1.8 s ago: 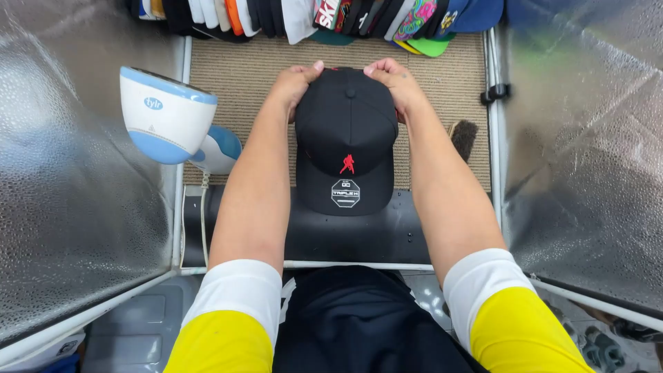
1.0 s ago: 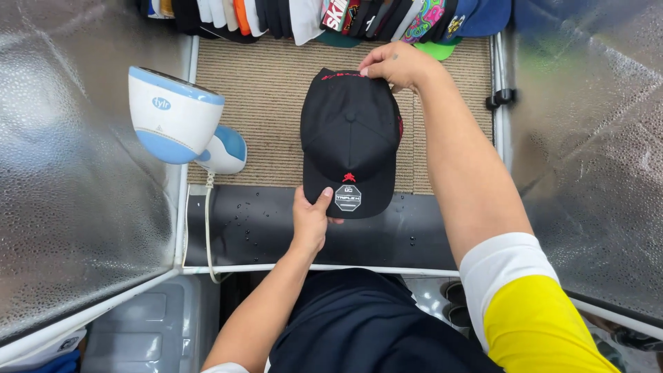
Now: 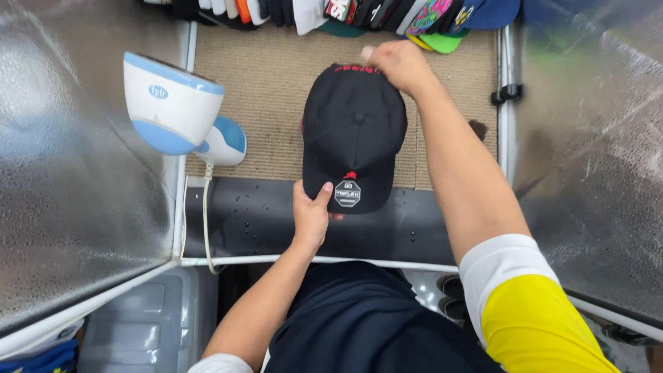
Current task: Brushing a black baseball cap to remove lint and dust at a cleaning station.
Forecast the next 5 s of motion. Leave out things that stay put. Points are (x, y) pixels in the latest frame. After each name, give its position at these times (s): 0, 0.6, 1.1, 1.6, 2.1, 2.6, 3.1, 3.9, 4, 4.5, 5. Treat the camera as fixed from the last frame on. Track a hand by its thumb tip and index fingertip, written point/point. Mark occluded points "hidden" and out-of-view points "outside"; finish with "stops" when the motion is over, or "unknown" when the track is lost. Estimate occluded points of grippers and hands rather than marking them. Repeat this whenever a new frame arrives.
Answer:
wooden bristle brush: (478, 130) (478, 130) (478, 130) (478, 130) (466, 150) (458, 129) (360, 153) (415, 122) (408, 101) (348, 72) (383, 113)
left hand: (328, 183)/(317, 179) (321, 183)/(317, 185) (320, 184)/(315, 185) (329, 111)/(316, 85) (354, 152)/(321, 109) (356, 153)/(323, 121) (369, 156)/(345, 141) (374, 164)/(347, 136) stops
right hand: (362, 54)/(369, 68) (404, 116)/(397, 115) (397, 111)/(393, 118) (395, 79)/(393, 92) (458, 128)/(496, 118) (466, 125)/(510, 110) (363, 145)/(346, 112) (417, 109)/(421, 97) (408, 111)/(419, 82) (373, 91)/(374, 71) (365, 136)/(366, 105)

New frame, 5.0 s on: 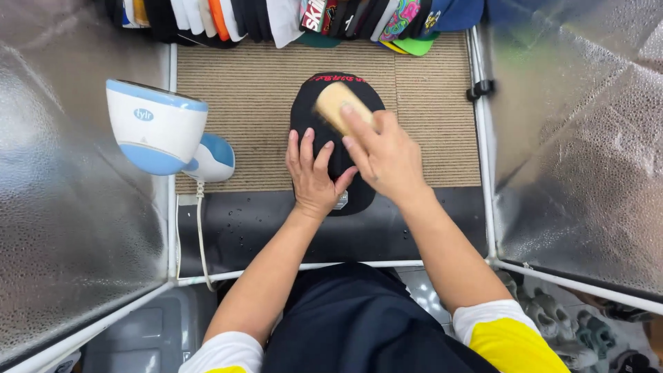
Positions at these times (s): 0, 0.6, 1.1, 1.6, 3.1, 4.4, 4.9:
wooden bristle brush: (346, 114) (395, 126) (389, 130) (384, 141) (407, 98) (384, 78) (289, 68)
left hand: (357, 170)/(330, 144) (358, 171)/(331, 143) (357, 171)/(331, 142) (357, 170)/(331, 142) (352, 163)/(329, 142) (383, 95)/(369, 80) (291, 72)/(295, 61)
right hand: (348, 141)/(346, 111) (396, 137)/(408, 114) (392, 148)/(405, 119) (389, 155)/(402, 129) (397, 109)/(425, 89) (332, 170)/(338, 152) (332, 167)/(337, 152)

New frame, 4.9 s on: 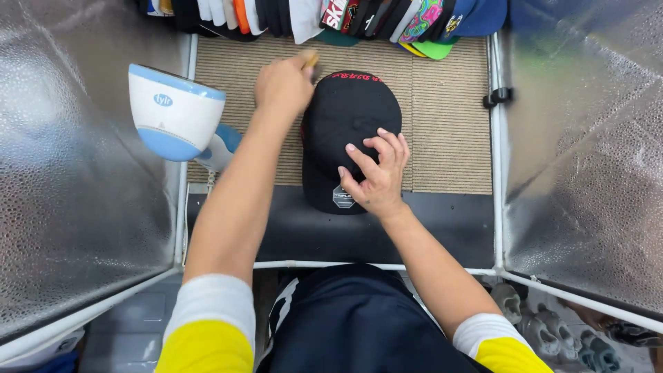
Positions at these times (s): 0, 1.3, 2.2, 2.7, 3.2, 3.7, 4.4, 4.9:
wooden bristle brush: (306, 65) (294, 127) (290, 136) (324, 113) (323, 89) (353, 58) (347, 62) (392, 88)
left hand: (307, 69)/(313, 58) (306, 143)/(292, 122) (295, 144)/(278, 123) (328, 132)/(319, 107) (332, 109)/(322, 86) (358, 79)/(355, 60) (348, 59)/(348, 60) (396, 99)/(391, 90)
right hand: (341, 166)/(348, 151) (339, 169)/(347, 149) (348, 136)/(368, 143) (352, 136)/(370, 144) (353, 147)/(363, 147) (347, 161)/(353, 148) stops

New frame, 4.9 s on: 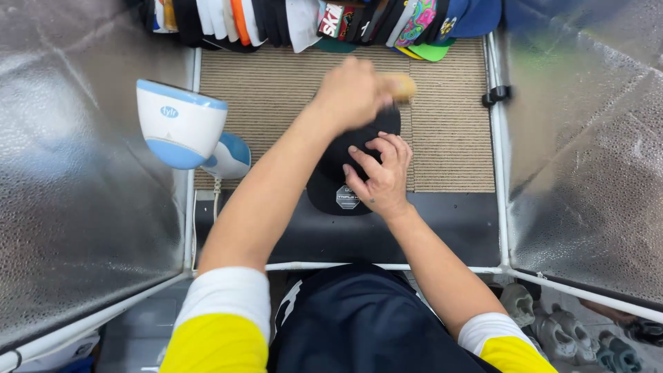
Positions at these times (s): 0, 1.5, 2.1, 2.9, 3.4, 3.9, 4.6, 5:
black baseball cap with red logo: (351, 145) (351, 143) (351, 142) (350, 145) (337, 133) (354, 138) (352, 136) (350, 134)
wooden bristle brush: (388, 89) (293, 138) (308, 132) (298, 135) (356, 92) (365, 58) (382, 76) (380, 101)
left hand: (392, 100)/(387, 91) (299, 155)/(285, 135) (318, 158)/(301, 133) (298, 140)/(295, 143) (380, 150)/(355, 118) (377, 164)/(351, 142) (374, 166)/(343, 141) (371, 167)/(343, 138)
right hand: (345, 165)/(351, 151) (370, 98)/(366, 80) (374, 97)/(366, 81) (372, 97)/(365, 80) (346, 113)/(357, 92) (369, 68)/(376, 51) (392, 89)/(395, 68) (393, 122)/(398, 99)

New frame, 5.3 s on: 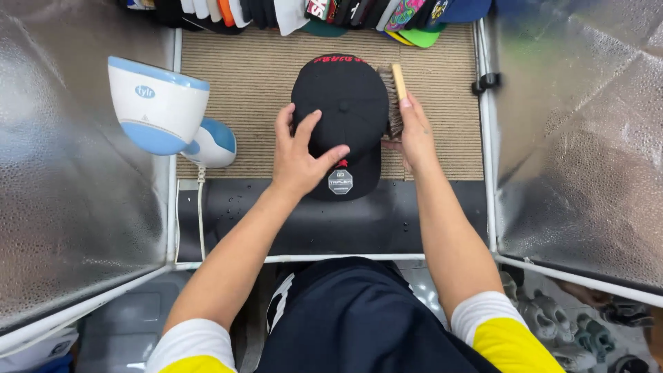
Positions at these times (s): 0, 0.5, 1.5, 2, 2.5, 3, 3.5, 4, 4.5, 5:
wooden bristle brush: (395, 98) (383, 69) (397, 117) (385, 136) (363, 79) (338, 94) (379, 80) (401, 125) (363, 151) (341, 212)
left hand: (345, 151)/(315, 112) (329, 100)/(317, 83) (321, 81)/(326, 66) (315, 77)/(321, 63) (311, 89)/(311, 72) (307, 83)/(309, 67) (306, 81)/(306, 65) (335, 99)/(338, 80) stops
right hand: (406, 99)/(407, 90) (393, 83)/(396, 61) (392, 134)/(406, 108) (384, 148)/(402, 123) (363, 110)/(366, 81) (341, 116)/(339, 88) (379, 83)/(377, 81) (396, 134)/(404, 115) (362, 177)/(372, 148) (346, 233)/(339, 208)

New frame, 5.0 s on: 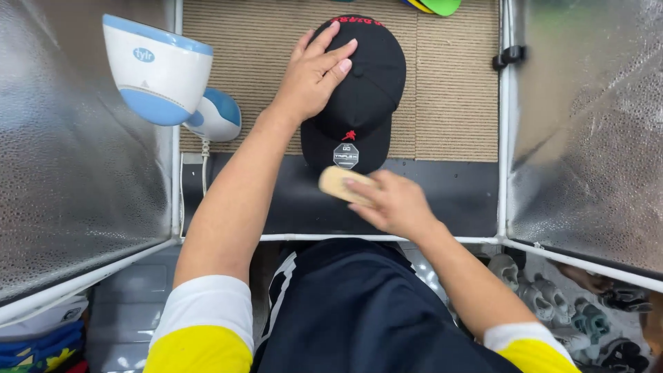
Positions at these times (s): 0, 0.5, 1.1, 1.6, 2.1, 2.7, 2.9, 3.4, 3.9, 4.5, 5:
wooden bristle brush: (349, 186) (313, 156) (343, 172) (401, 140) (316, 188) (364, 164) (393, 144) (400, 141) (364, 152) (371, 127) (382, 95)
right hand: (354, 208)/(348, 183) (313, 178)/(313, 151) (353, 187)/(350, 159) (402, 157)/(413, 130) (321, 209)/(320, 173) (372, 178)/(374, 153) (398, 158)/(402, 133) (415, 150)/(416, 134) (380, 146)/(377, 137) (373, 145)/(392, 109) (383, 123)/(401, 86)

